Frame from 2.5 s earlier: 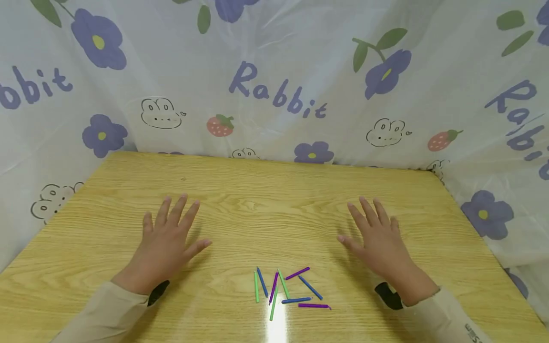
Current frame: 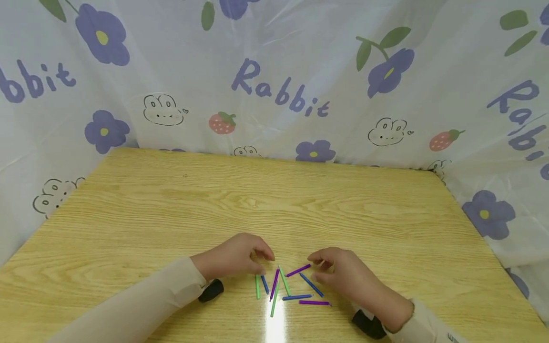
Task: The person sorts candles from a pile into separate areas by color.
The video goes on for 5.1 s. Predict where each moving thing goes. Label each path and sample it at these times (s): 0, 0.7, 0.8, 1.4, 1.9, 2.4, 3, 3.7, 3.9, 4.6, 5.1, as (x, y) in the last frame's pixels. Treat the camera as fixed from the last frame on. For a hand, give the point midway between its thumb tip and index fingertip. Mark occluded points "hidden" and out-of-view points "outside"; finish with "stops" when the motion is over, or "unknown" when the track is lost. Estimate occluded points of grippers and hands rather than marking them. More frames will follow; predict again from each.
blue candle: (264, 282) (264, 282) (264, 282) (265, 279) (267, 279) (268, 279) (270, 276) (271, 253) (273, 242) (273, 210) (277, 196)
left hand: (262, 265) (259, 268) (259, 268) (259, 271) (258, 271) (257, 272) (258, 269) (260, 250) (261, 241) (265, 211) (268, 198)
right hand: (302, 268) (303, 278) (303, 279) (302, 281) stops

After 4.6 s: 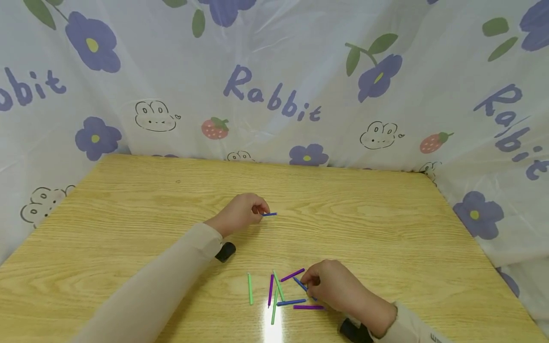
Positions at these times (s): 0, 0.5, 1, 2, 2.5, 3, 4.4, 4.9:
blue candle: (267, 214) (270, 200) (270, 197) (277, 195) (281, 198) stops
left hand: (258, 215) (261, 202) (261, 198) (266, 196) (269, 198) (271, 198) (270, 196) (266, 193)

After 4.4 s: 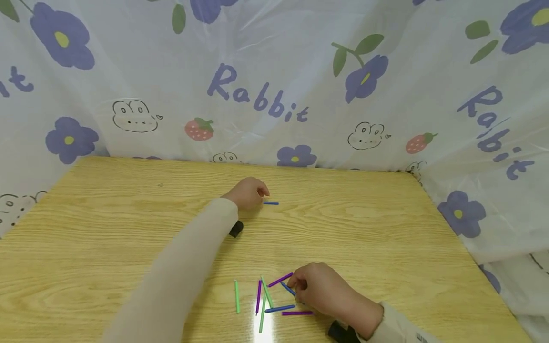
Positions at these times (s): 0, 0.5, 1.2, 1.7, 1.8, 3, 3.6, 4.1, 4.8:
blue candle: (293, 293) (293, 293) (293, 293) (293, 293) (293, 293) (293, 293) (293, 293) (294, 292) (298, 269)
left hand: (258, 198) (254, 196) (256, 219) (265, 253) (266, 257) (278, 303) (269, 308) stops
right hand: (287, 290) (286, 289) (287, 289) (286, 289) (287, 289) (286, 291) (286, 288) (289, 289) (293, 268)

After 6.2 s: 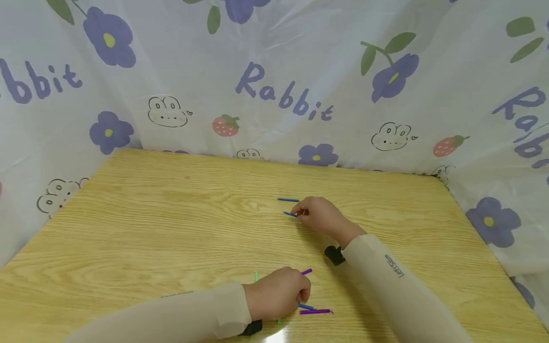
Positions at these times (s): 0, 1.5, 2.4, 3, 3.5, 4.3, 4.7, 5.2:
blue candle: (293, 215) (286, 205) stops
right hand: (288, 214) (280, 203) (281, 203) (281, 202) (288, 199) (306, 213) (307, 225) (310, 244)

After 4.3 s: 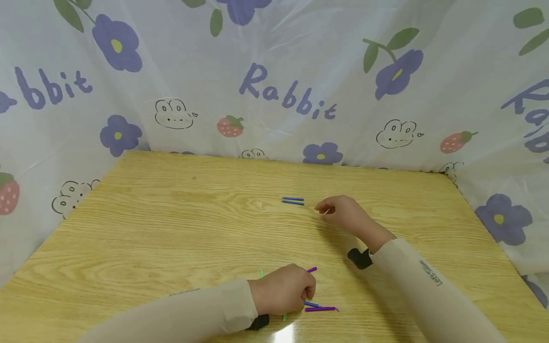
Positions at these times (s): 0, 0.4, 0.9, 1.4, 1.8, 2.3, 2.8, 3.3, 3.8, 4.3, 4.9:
blue candle: (310, 304) (309, 304) (310, 304) (309, 303) (309, 303) (310, 301) (309, 299) (310, 295) (314, 281) (304, 261) (286, 235)
left hand: (295, 299) (294, 300) (294, 300) (294, 301) (294, 300) (295, 299) (295, 298) (294, 291) (299, 280) (291, 261) (274, 236)
right hand: (310, 211) (311, 224) (314, 242) (316, 264) (318, 281) (318, 299) (320, 305) stops

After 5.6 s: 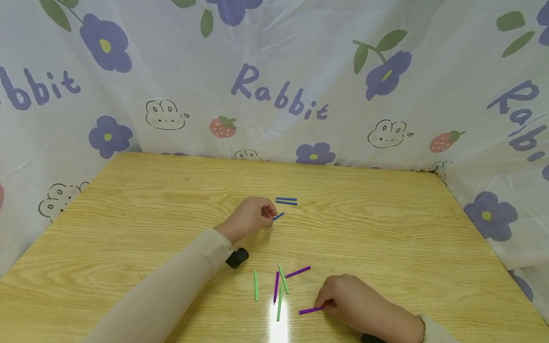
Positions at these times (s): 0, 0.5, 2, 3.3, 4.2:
blue candle: (277, 217) (279, 208) (286, 205) (291, 206) (291, 207)
left hand: (266, 219) (268, 211) (275, 204) stops

